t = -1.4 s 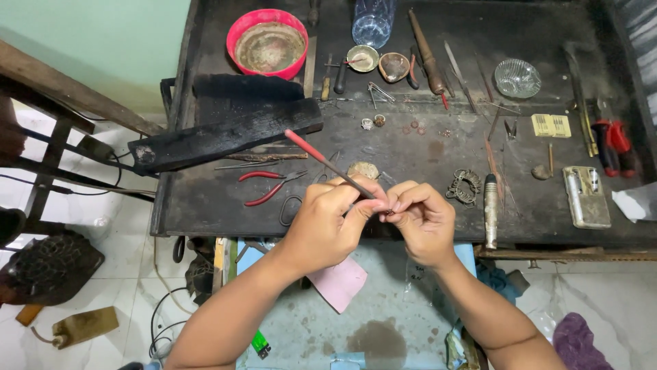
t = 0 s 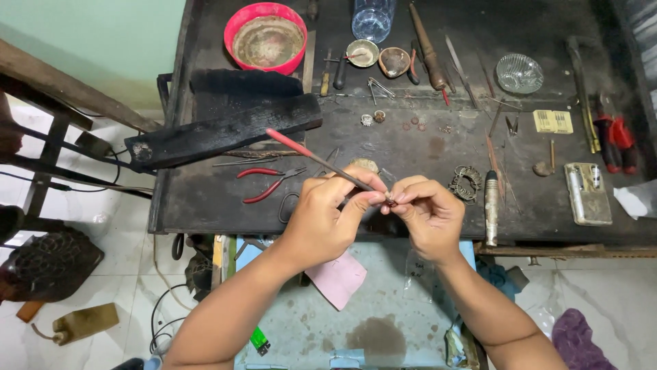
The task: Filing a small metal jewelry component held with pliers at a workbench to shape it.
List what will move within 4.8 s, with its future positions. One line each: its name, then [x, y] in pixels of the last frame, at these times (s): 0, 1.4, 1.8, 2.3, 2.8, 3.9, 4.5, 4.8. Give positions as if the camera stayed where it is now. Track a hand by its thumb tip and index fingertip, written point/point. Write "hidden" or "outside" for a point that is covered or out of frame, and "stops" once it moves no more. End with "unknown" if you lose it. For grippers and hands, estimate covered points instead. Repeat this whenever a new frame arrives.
left hand: [381, 190]/[385, 191] [377, 189]/[381, 190] [378, 185]/[381, 187] [379, 190]/[383, 192] [374, 188]/[380, 189] [375, 189]/[377, 190] [375, 189]/[378, 196] [377, 194]/[377, 204]

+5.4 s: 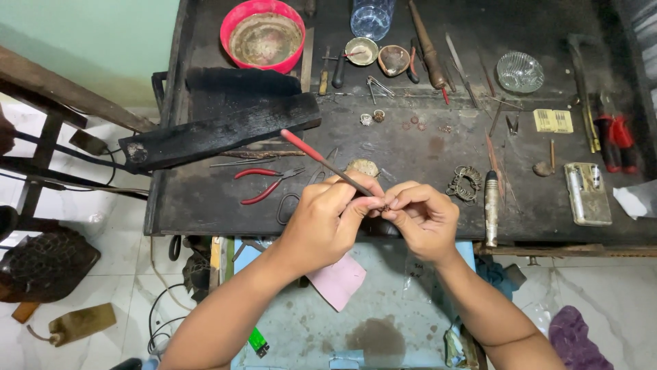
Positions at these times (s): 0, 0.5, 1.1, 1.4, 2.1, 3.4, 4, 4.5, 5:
red-handled needle file: [332, 168] [328, 159] [330, 161] [332, 162] [326, 159] [316, 230] [316, 251] [315, 254] [314, 245]
left hand: [375, 194]/[382, 197] [372, 190]/[378, 190] [375, 192]/[381, 196] [376, 191]/[382, 194] [370, 191]/[371, 194] [372, 212]/[372, 213] [375, 225]/[372, 225] stops

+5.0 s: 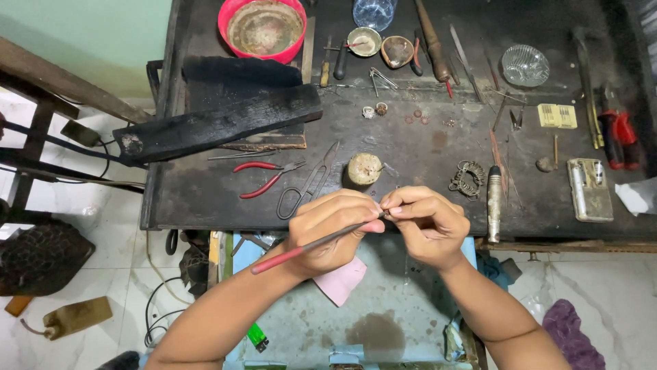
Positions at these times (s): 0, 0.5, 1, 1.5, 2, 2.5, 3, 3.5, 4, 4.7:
red-handled needle file: [318, 243] [311, 250] [322, 251] [308, 250] [310, 251] [307, 235] [300, 198] [306, 165] [307, 158] [317, 170]
small metal jewelry component: [386, 213] [392, 207] [388, 211] [395, 207] [388, 209] [387, 204] [385, 196] [378, 201] [376, 207] [378, 214]
left hand: [381, 220]/[377, 222] [378, 223]/[376, 223] [382, 224]/[380, 224] [377, 223]/[375, 220] [376, 220]/[375, 219] [374, 211]/[371, 208] [364, 197]/[362, 199] [356, 182]/[359, 188] [353, 180]/[357, 188] [368, 193]/[368, 204]
right hand: [385, 208]/[392, 215] [391, 209]/[400, 211] [385, 211]/[394, 215] [397, 207]/[404, 204] [392, 209]/[412, 200] [391, 204]/[403, 189] [382, 202]/[392, 194] [377, 206]/[397, 200] [371, 212]/[385, 209] [374, 214]/[385, 217]

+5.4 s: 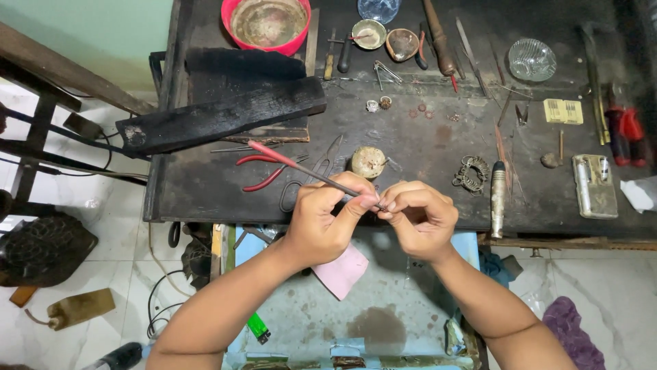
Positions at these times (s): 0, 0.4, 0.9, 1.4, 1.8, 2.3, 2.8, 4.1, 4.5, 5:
red-handled needle file: [315, 176] [316, 170] [317, 167] [317, 171] [314, 170] [313, 178] [314, 176] [286, 171] [295, 193] [327, 237]
small metal jewelry component: [382, 209] [383, 206] [383, 205] [381, 206] [380, 202] [381, 198] [378, 196] [376, 200] [383, 194] [389, 190]
left hand: [369, 192]/[372, 203] [371, 192]/[372, 200] [372, 190]/[371, 199] [371, 191]/[372, 202] [370, 188]/[371, 198] [369, 187]/[371, 196] [366, 189]/[367, 195] [348, 180]/[351, 187] [358, 187]/[356, 191] [371, 193]/[378, 197]
right hand: [379, 208]/[390, 213] [380, 207]/[390, 209] [379, 206]/[389, 209] [378, 207]/[390, 211] [377, 206]/[387, 206] [383, 202]/[392, 199] [378, 200]/[389, 198] [383, 198]/[390, 198] [394, 194]/[403, 185] [387, 195]/[397, 185]

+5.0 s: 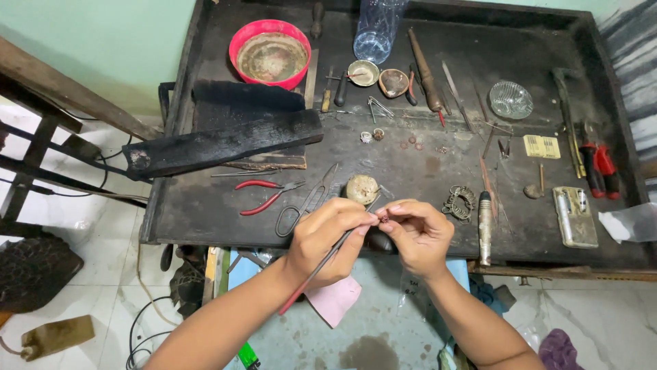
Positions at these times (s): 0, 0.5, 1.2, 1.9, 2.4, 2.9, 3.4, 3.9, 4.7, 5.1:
red-handled needle file: [324, 262] [330, 262] [327, 265] [336, 276] [336, 282] [329, 275] [338, 282] [338, 279] [317, 250] [315, 249]
left hand: [366, 220]/[373, 224] [370, 222]/[374, 222] [369, 222]/[378, 218] [373, 238]/[373, 242] [378, 243]/[374, 247] [372, 235]/[366, 241] [374, 238]/[370, 246] [374, 237]/[370, 245] [350, 211]/[347, 212] [347, 208]/[344, 210]
right hand: [381, 222]/[391, 213] [375, 229]/[385, 223] [378, 229]/[389, 226] [385, 223]/[393, 220] [387, 223]/[399, 224] [380, 221]/[391, 222] [382, 220]/[391, 222] [381, 218]/[390, 218] [382, 219]/[380, 210] [390, 222]/[388, 203]

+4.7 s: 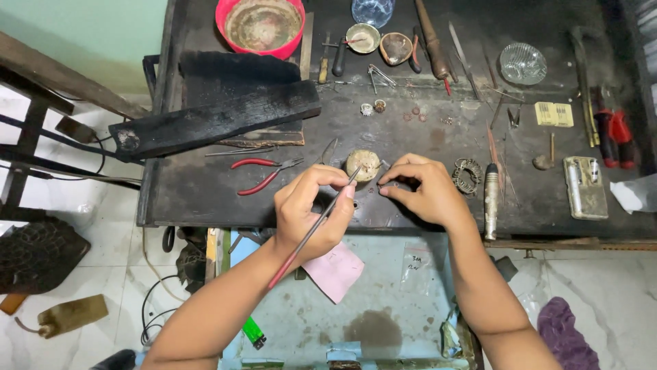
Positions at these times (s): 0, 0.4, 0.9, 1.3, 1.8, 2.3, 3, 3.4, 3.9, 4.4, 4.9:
red-handled needle file: [316, 226] [314, 225] [320, 230] [305, 206] [304, 199] [305, 186] [308, 188] [311, 200] [306, 193] [306, 193] [313, 187]
small metal jewelry component: [380, 185] [384, 181] [391, 174] [383, 187] [380, 192] [379, 191] [377, 197] [377, 198] [376, 197] [376, 197] [378, 204]
left hand: [350, 184]/[347, 186] [347, 182]/[344, 183] [360, 191]/[373, 184] [360, 189]/[366, 188] [363, 190]/[364, 192] [360, 186]/[362, 185] [364, 190]/[367, 193] [364, 195]/[368, 197] [362, 193]/[365, 194] [363, 193]/[368, 193] [364, 195]/[370, 199]
right hand: [384, 193]/[382, 184] [393, 196]/[390, 176] [392, 181]/[398, 173] [383, 189]/[391, 185] [376, 196]/[386, 194] [378, 193]/[387, 192] [379, 194]/[385, 197] [379, 197]/[387, 200] [378, 197]/[385, 197] [381, 194]/[385, 195] [381, 202]/[387, 203]

